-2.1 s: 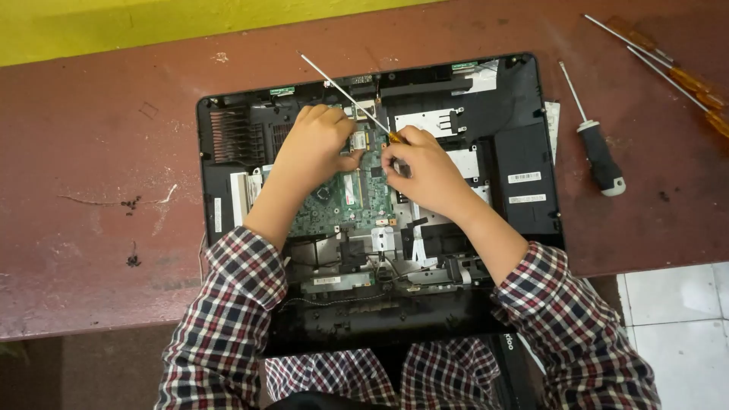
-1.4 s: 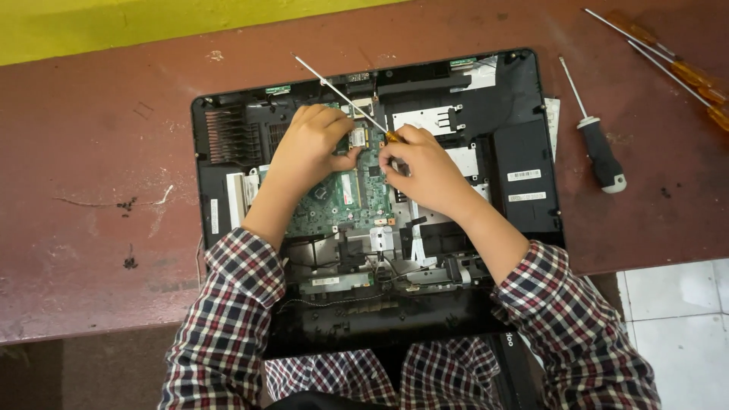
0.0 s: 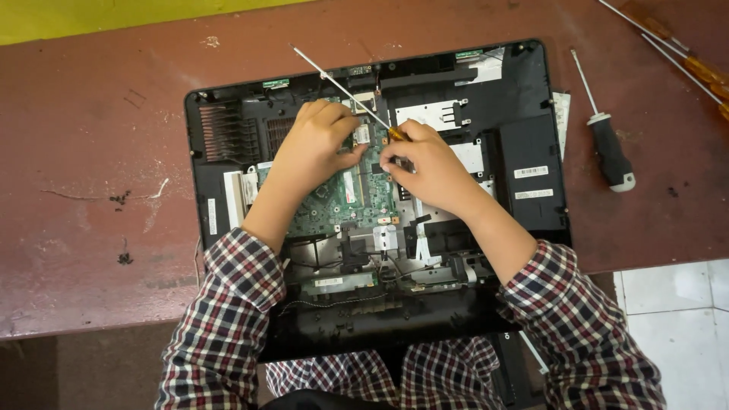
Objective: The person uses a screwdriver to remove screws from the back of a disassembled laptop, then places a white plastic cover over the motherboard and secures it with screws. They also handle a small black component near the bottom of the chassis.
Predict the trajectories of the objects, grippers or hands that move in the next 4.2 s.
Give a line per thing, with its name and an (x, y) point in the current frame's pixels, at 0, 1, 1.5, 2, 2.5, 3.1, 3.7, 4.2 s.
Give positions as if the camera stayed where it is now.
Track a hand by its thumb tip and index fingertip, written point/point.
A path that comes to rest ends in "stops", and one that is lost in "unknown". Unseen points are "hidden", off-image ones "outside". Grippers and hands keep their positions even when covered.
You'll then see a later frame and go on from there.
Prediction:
long screwdriver with orange handle: (375, 117) (361, 122) (371, 106) outside (696, 223) (691, 209) (496, 185) (429, 174)
left hand: (361, 147)/(358, 126) (350, 138)/(344, 135) (342, 138)/(341, 131) (347, 134)/(344, 126) (347, 135)/(346, 128) (343, 135)/(346, 127) (356, 124)/(349, 103) (338, 110)/(334, 103)
right hand: (390, 171)/(387, 165) (386, 159)/(362, 146) (402, 142)/(365, 126) (726, 182)/(704, 137) (702, 254)/(702, 230) (699, 243)/(699, 219) (511, 216)/(504, 195) (453, 204)/(442, 184)

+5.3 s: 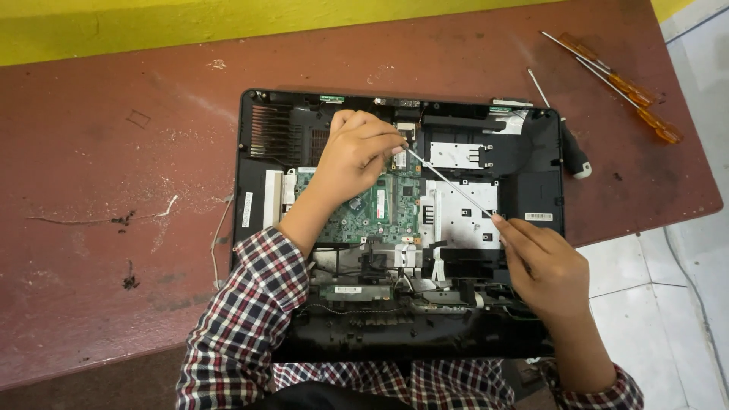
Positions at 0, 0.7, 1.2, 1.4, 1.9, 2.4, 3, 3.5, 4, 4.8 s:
long screwdriver with orange handle: (484, 211) (521, 190) (534, 139) (528, 146) (517, 147) (499, 141) (474, 143) (444, 148) (450, 142) (423, 134)
left hand: (396, 144)/(402, 147) (400, 158)/(406, 159) (403, 164)/(401, 170) (401, 159)/(401, 160) (398, 157)/(402, 151) (389, 166)/(390, 165) (389, 168)/(388, 168) (387, 169)/(387, 167) (384, 165)/(392, 165) (397, 172)/(395, 169)
right hand: (508, 238)/(494, 219) (581, 203)/(581, 155) (519, 161)/(540, 121) (470, 148)/(445, 146) (465, 145)/(441, 155) (447, 150)/(430, 163) (427, 155)/(420, 168) (404, 160)/(402, 171) (404, 160)/(410, 169) (398, 178)/(405, 175)

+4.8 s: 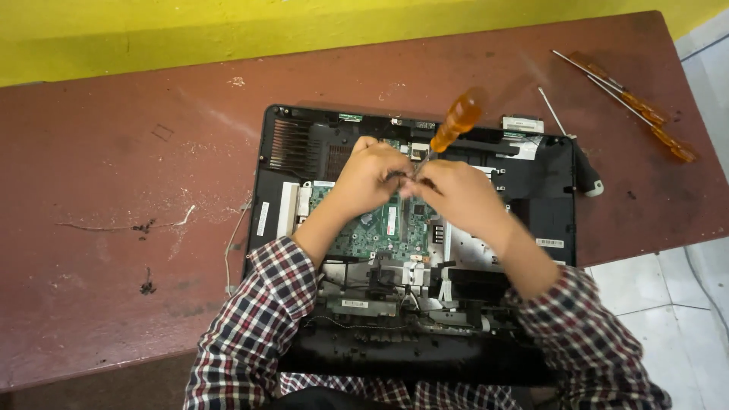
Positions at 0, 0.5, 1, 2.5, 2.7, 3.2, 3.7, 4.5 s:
long screwdriver with orange handle: (436, 148) (448, 152) (435, 158) (458, 174) (452, 178) (442, 180) (450, 185) (323, 122)
left hand: (409, 184)/(407, 181) (384, 179)/(422, 186) (416, 173)/(417, 182) (441, 179)/(433, 184) (430, 177)/(432, 186) (426, 183)/(425, 189) (429, 183)/(434, 192) (316, 143)/(330, 150)
right hand: (409, 190)/(417, 187) (494, 121)/(494, 99) (530, 141)/(470, 106) (481, 150)/(531, 175) (527, 194)/(481, 173) (472, 191)/(460, 151) (444, 163)/(511, 181) (404, 181)/(398, 176)

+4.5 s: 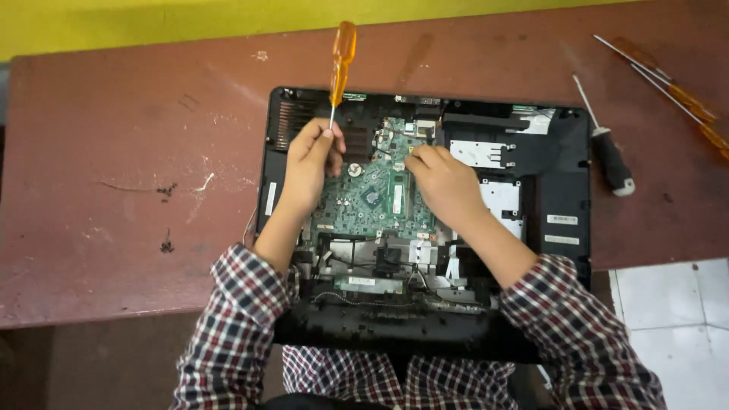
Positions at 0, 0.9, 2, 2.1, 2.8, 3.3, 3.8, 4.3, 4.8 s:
long screwdriver with orange handle: (334, 109) (355, 129) (359, 124) (358, 124) (358, 123) (360, 127) (365, 136) (371, 138) (372, 139)
left hand: (327, 131)/(341, 137) (346, 151)/(359, 157) (345, 140)/(357, 152) (345, 140)/(357, 152) (344, 138)/(356, 151) (349, 145)/(359, 159) (354, 155)/(366, 166) (359, 156)/(369, 167) (360, 160)/(370, 169)
right hand: (417, 169)/(411, 164) (427, 187)/(431, 181) (431, 175)/(420, 163) (432, 175)/(421, 165) (425, 172)/(418, 159) (430, 173)/(419, 163) (398, 173)/(399, 169) (409, 158)/(407, 155) (416, 158)/(420, 158)

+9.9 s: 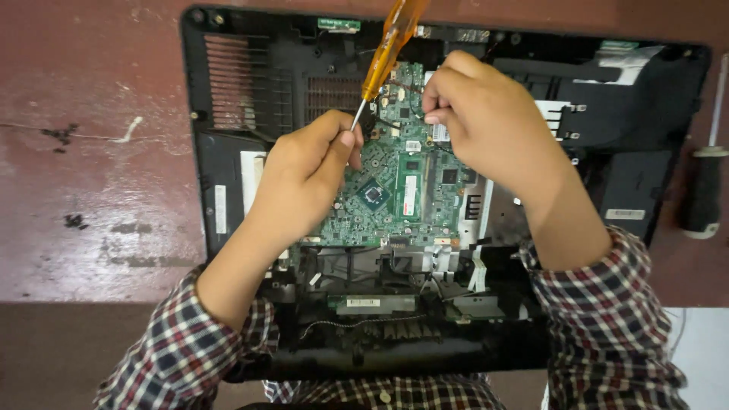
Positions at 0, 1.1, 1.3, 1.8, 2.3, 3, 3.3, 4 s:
long screwdriver with orange handle: (364, 101) outside outside outside (726, 323) (532, 295) (493, 316) (705, 383)
left hand: (344, 135)/(357, 151) outside outside (455, 372)/(461, 350) (429, 386)/(438, 371) (439, 392)/(441, 382) (439, 404)/(439, 391) outside/(430, 384)
right hand: (446, 109)/(436, 114) outside/(520, 405) outside/(608, 404) outside (645, 346)/(688, 368) (528, 352)/(528, 329) (495, 371)/(501, 350) outside

